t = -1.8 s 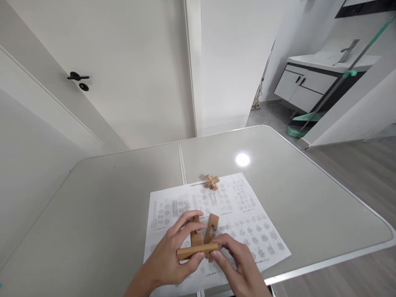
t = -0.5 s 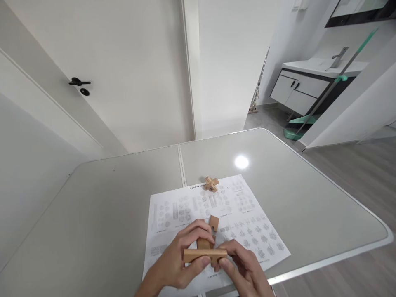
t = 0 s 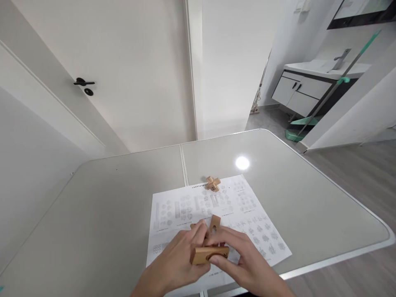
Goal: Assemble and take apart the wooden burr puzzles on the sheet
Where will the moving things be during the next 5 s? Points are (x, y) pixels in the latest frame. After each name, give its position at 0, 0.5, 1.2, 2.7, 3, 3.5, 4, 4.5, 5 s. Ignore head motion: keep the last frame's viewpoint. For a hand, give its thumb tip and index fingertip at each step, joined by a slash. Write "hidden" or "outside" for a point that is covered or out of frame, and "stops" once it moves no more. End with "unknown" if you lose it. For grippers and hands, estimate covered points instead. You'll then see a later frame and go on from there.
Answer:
flat notched wooden slat: (197, 231) (196, 233) (187, 238) (202, 231) (202, 231) (203, 228) (200, 228) (181, 219) (163, 211)
flat notched wooden slat: (214, 227) (214, 227) (214, 227) (214, 227) (214, 227) (214, 227) (207, 227) (202, 218) (188, 214)
flat wooden slat with closed slot: (210, 254) (207, 262) (213, 249) (226, 232) (226, 230) (225, 230) (214, 227) (207, 220) (171, 205)
left hand: (212, 256)/(207, 253) (204, 256)/(203, 260) (192, 240)/(191, 239) (209, 239)/(213, 221) (209, 242)/(215, 214) (206, 236)/(217, 211) (207, 235)/(208, 210) (206, 225)/(208, 204) (173, 210)/(171, 192)
right hand: (212, 256)/(207, 250) (208, 266)/(203, 269) (216, 261)/(213, 266) (227, 231)/(226, 223) (226, 233)/(226, 223) (226, 233)/(225, 221) (221, 238)/(217, 217) (227, 239)/(222, 231) (228, 240)/(221, 235)

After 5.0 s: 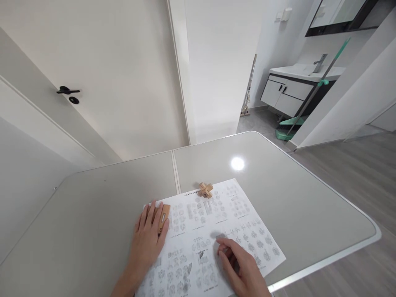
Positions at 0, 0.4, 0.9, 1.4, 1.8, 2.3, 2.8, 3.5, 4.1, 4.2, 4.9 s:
flat notched wooden slat: (153, 226) (138, 221) (146, 219) stops
flat notched wooden slat: (180, 227) (168, 224) (154, 221) stops
small light wooden burr puzzle: (205, 190) (205, 190) (205, 190) (219, 217) (226, 247) (223, 245) (222, 246) (221, 246) (222, 250) (221, 253) (223, 254)
left hand: (166, 222)/(163, 203) (166, 218)/(166, 202) (208, 192)/(200, 208) (212, 220)/(204, 233) (220, 246)/(210, 251) (228, 263)/(226, 246) (229, 266)/(222, 247) (228, 271)/(224, 241) (224, 268)/(226, 235) (226, 274)/(227, 239) (233, 278)/(226, 241)
right hand: (222, 252)/(216, 246) (223, 252)/(217, 247) (222, 253)/(216, 249) (233, 246)/(225, 238) (234, 249)/(227, 253) (232, 250)/(226, 254) (230, 256)/(223, 255) (232, 252)/(226, 252) (233, 251)/(223, 249) (233, 254)/(224, 253) (235, 253)/(227, 259)

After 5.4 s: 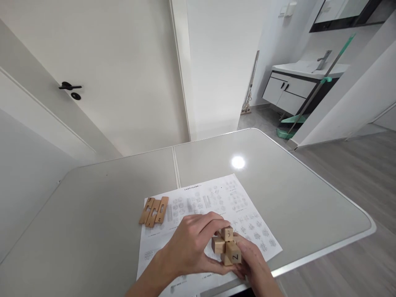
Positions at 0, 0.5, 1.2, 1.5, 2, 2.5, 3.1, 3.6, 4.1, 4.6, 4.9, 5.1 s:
small light wooden burr puzzle: (227, 246) (227, 241) (226, 234) (222, 232) (217, 231) (218, 241) (217, 232) (215, 234) (215, 234) (216, 237) (217, 234) (219, 232)
left hand: (240, 271)/(233, 230) (237, 274)/(222, 207) (232, 263)/(226, 213) (231, 251)/(226, 219) (222, 250)/(223, 216) (218, 254)/(230, 227) (222, 250)/(225, 217) (214, 244)/(220, 216) (214, 243)/(213, 236) (213, 245)/(215, 231) (218, 251)/(213, 217) (219, 246)/(215, 236)

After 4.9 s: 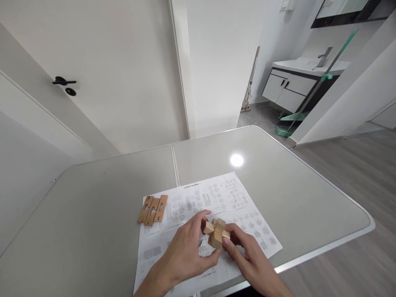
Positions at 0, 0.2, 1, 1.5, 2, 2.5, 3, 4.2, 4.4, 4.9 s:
small light wooden burr puzzle: (217, 233) (218, 232) (219, 235) (218, 236) (211, 236) (208, 245) (210, 260) (215, 259) (219, 262) (219, 257)
left hand: (218, 250)/(213, 216) (219, 245)/(214, 236) (214, 243)/(211, 258) (209, 244)/(204, 247) (212, 257)/(217, 227) (206, 263)/(217, 230) (214, 286)/(221, 244) (217, 275)/(224, 238) (217, 273)/(228, 241) (215, 266)/(231, 240)
right hand: (224, 238)/(220, 242) (226, 237)/(219, 239) (226, 243)/(221, 250) (230, 236)/(226, 240) (222, 241)/(216, 238) (220, 248)/(210, 245) (214, 262)/(223, 265) (224, 241)/(216, 267) (219, 239)/(222, 275) (214, 240)/(221, 263)

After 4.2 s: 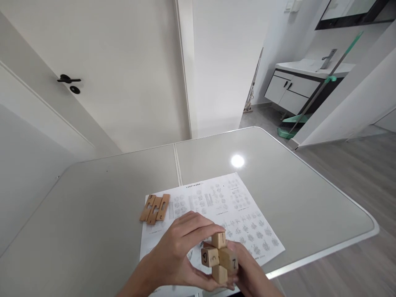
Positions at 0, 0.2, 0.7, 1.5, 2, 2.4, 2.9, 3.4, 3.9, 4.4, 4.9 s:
small light wooden burr puzzle: (219, 257) (222, 261) (223, 256) (214, 228) (214, 230) (223, 218) (208, 199) (190, 195) (185, 200) (189, 193) (189, 198)
small light notched wooden block: hidden hidden hidden hidden hidden (192, 214) (178, 205) (169, 204) (169, 206) stops
left hand: (220, 274)/(228, 237) (221, 272)/(233, 240) (218, 264)/(235, 239) (221, 245)/(213, 208) (216, 249)/(217, 213) (194, 227)/(193, 201) (179, 212)/(179, 196) (181, 204)/(180, 188) (184, 188)/(187, 193) (179, 187)/(177, 197) (176, 188)/(172, 192)
right hand: (228, 240)/(219, 266) (222, 238)/(224, 275) (217, 239)/(224, 262) (216, 220)/(212, 236) (215, 222)/(216, 240) (224, 213)/(235, 229) (212, 191)/(224, 205) (196, 187)/(205, 197) (192, 197)/(198, 205) (195, 196)/(194, 194) (192, 204)/(193, 201)

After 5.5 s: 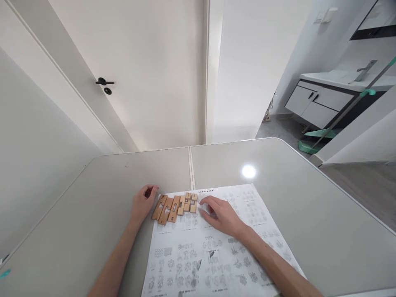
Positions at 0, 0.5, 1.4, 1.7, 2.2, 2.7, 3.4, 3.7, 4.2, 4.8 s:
flat notched wooden slat: (159, 207) (159, 207) (159, 209) (158, 208) (162, 204) (163, 202) (162, 220) (172, 233) (182, 237) (184, 233)
flat notched wooden slat: (166, 210) (166, 210) (166, 210) (166, 210) (167, 206) (167, 205) (167, 227) (177, 243) (188, 250) (188, 247)
flat wooden slat with closed slot: (174, 209) (174, 209) (174, 209) (174, 209) (177, 211) (176, 212) (175, 239) (185, 258) (197, 266) (199, 258)
left hand: (156, 187)/(157, 191) (157, 189)/(157, 193) (161, 199)/(160, 197) (164, 208)/(159, 205) (173, 207)/(163, 208) (173, 208)/(164, 212) (169, 232)/(160, 234) (177, 249)/(173, 248) (178, 245)/(176, 245) (182, 239)/(179, 248)
right hand: (204, 211)/(201, 207) (208, 208)/(203, 209) (209, 209)/(201, 208) (209, 209)/(202, 209) (209, 209)/(203, 210) (210, 209)/(204, 211) (210, 209)/(204, 211) (209, 210)/(204, 212) (197, 258)/(199, 246) (197, 264)/(197, 249)

